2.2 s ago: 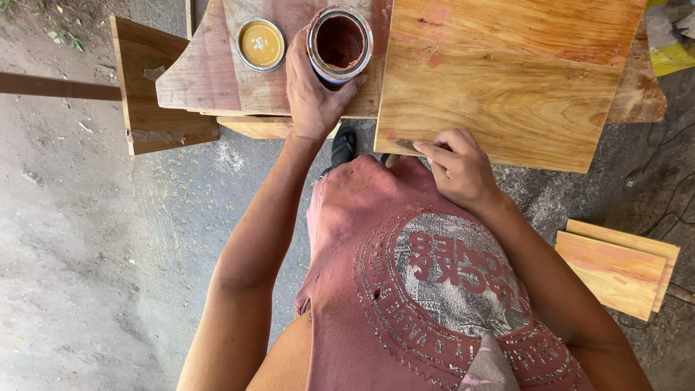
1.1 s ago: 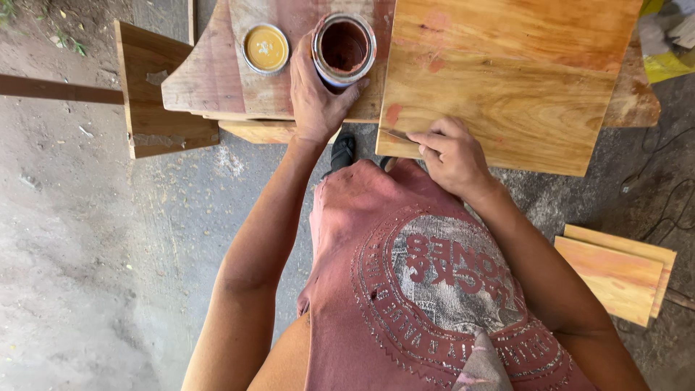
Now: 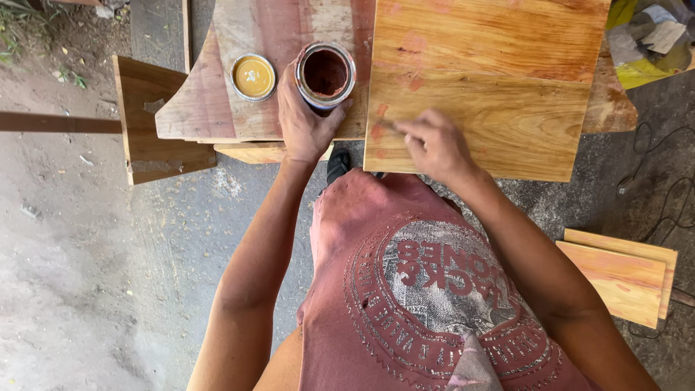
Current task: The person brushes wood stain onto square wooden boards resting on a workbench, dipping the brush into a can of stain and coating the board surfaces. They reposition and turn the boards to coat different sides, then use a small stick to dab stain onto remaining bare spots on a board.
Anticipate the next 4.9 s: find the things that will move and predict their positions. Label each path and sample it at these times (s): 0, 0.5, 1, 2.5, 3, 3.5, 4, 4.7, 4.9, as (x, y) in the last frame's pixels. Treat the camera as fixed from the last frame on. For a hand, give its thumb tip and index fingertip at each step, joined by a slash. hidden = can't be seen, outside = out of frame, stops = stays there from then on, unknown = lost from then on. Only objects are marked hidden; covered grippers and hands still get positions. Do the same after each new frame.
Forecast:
small knife-like applicator: (389, 125) (404, 106) (388, 134) (455, 90) (453, 100) (443, 111) (553, 145) (481, 200) (517, 208)
large square wooden board: (484, 83) (484, 83) (484, 83) (484, 83) (484, 83) (484, 83) (468, 75) (529, 79) (529, 79)
left hand: (348, 103)/(297, 59) (348, 103)/(297, 62) (349, 104)/(299, 63) (345, 104)/(293, 63) (348, 104)/(297, 62) (345, 102)/(289, 62) (365, 173)/(343, 149) (383, 116)/(371, 97) (335, 124)/(292, 112)
right hand: (412, 133)/(405, 122) (415, 125)/(407, 112) (412, 135)/(405, 122) (457, 110)/(458, 102) (453, 119)/(453, 101) (452, 128)/(450, 109) (557, 155)/(556, 157) (485, 215)/(480, 218) (517, 221)/(512, 220)

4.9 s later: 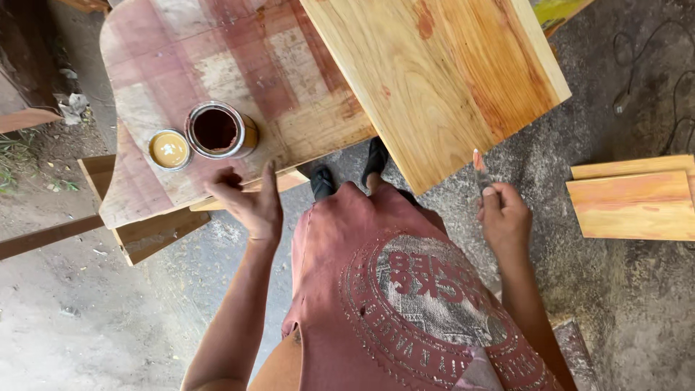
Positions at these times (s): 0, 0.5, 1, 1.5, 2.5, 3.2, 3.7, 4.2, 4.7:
open can of wood stain: (219, 130) (306, 145) (452, 170) (427, 232) (498, 241) (495, 220) (451, 164) stops
small knife-like applicator: (482, 177) (445, 125) (447, 150) (493, 95) (430, 52) (421, 67) (432, 42) (429, 54) (424, 64)
left hand: (270, 159)/(225, 162) (320, 158)/(265, 133) (433, 191)/(409, 160) (440, 223)/(386, 229) (488, 216)/(450, 253) (484, 198)/(446, 229) (453, 150)/(399, 174) stops
right hand: (485, 190)/(482, 191) (467, 136)/(459, 122) (458, 152)/(448, 145) (508, 89)/(505, 81) (451, 43)/(435, 46) (438, 47)/(424, 51) (448, 32)/(434, 35) (448, 40)/(433, 46) (442, 49)/(427, 54)

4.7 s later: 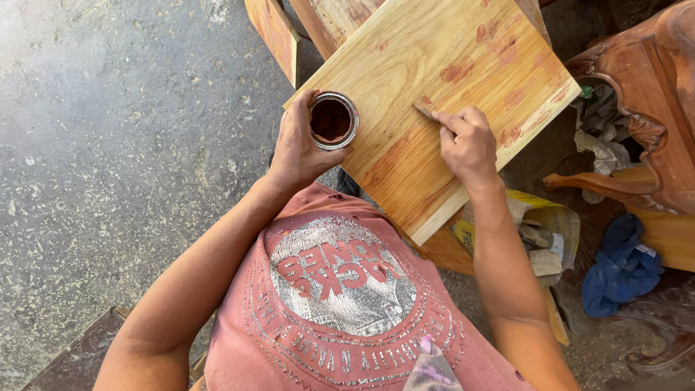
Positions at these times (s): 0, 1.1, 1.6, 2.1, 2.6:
small knife-like applicator: (428, 113) (462, 77) (464, 74) (452, 97) (418, 121)
right hand: (445, 126)/(437, 113) (470, 94)/(465, 79) (473, 93)/(468, 78) (477, 111)/(470, 97) (437, 130)/(429, 117)

